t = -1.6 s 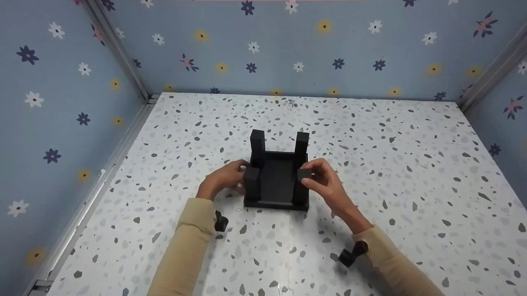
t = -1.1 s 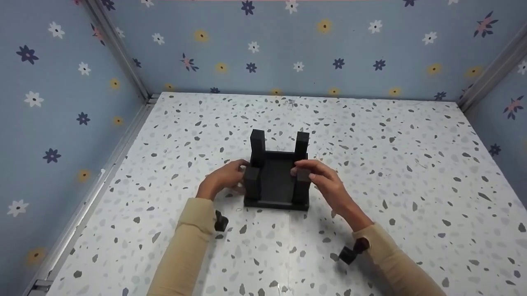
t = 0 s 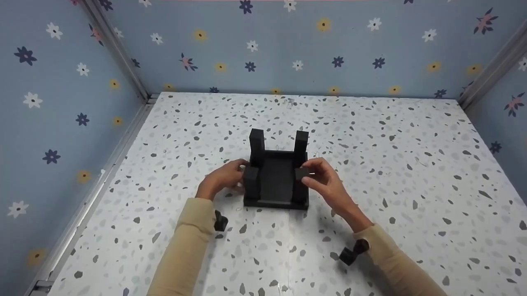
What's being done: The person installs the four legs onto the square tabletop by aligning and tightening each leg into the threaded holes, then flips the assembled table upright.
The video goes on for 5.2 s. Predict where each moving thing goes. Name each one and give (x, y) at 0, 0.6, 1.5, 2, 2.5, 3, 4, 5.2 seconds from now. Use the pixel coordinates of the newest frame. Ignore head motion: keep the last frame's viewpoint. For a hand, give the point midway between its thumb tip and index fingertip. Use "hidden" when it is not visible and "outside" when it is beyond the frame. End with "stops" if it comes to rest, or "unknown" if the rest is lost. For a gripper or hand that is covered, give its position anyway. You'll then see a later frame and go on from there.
right hand: (298, 168) (295, 165) (296, 170) (294, 168) (296, 172) (295, 172) (294, 169) (308, 159)

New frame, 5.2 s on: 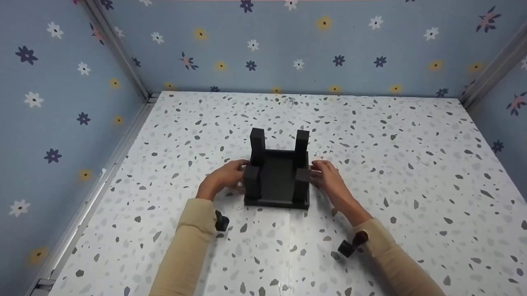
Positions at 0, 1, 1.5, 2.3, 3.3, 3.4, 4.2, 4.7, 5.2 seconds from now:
small black square table: (278, 177) (278, 177) (277, 177) (279, 179) (288, 157) (289, 153) (293, 151) stops
black square table leg: (301, 185) (302, 187) (303, 190) (301, 196) (312, 195) (311, 194) (309, 176) (309, 174) hidden
left hand: (246, 167) (246, 164) (246, 163) (246, 168) (251, 147) (251, 144) (256, 141) (256, 142) (254, 146)
right hand: (309, 158) (306, 160) (304, 163) (302, 166) (315, 143) (316, 142) (323, 148) (324, 152) (322, 157)

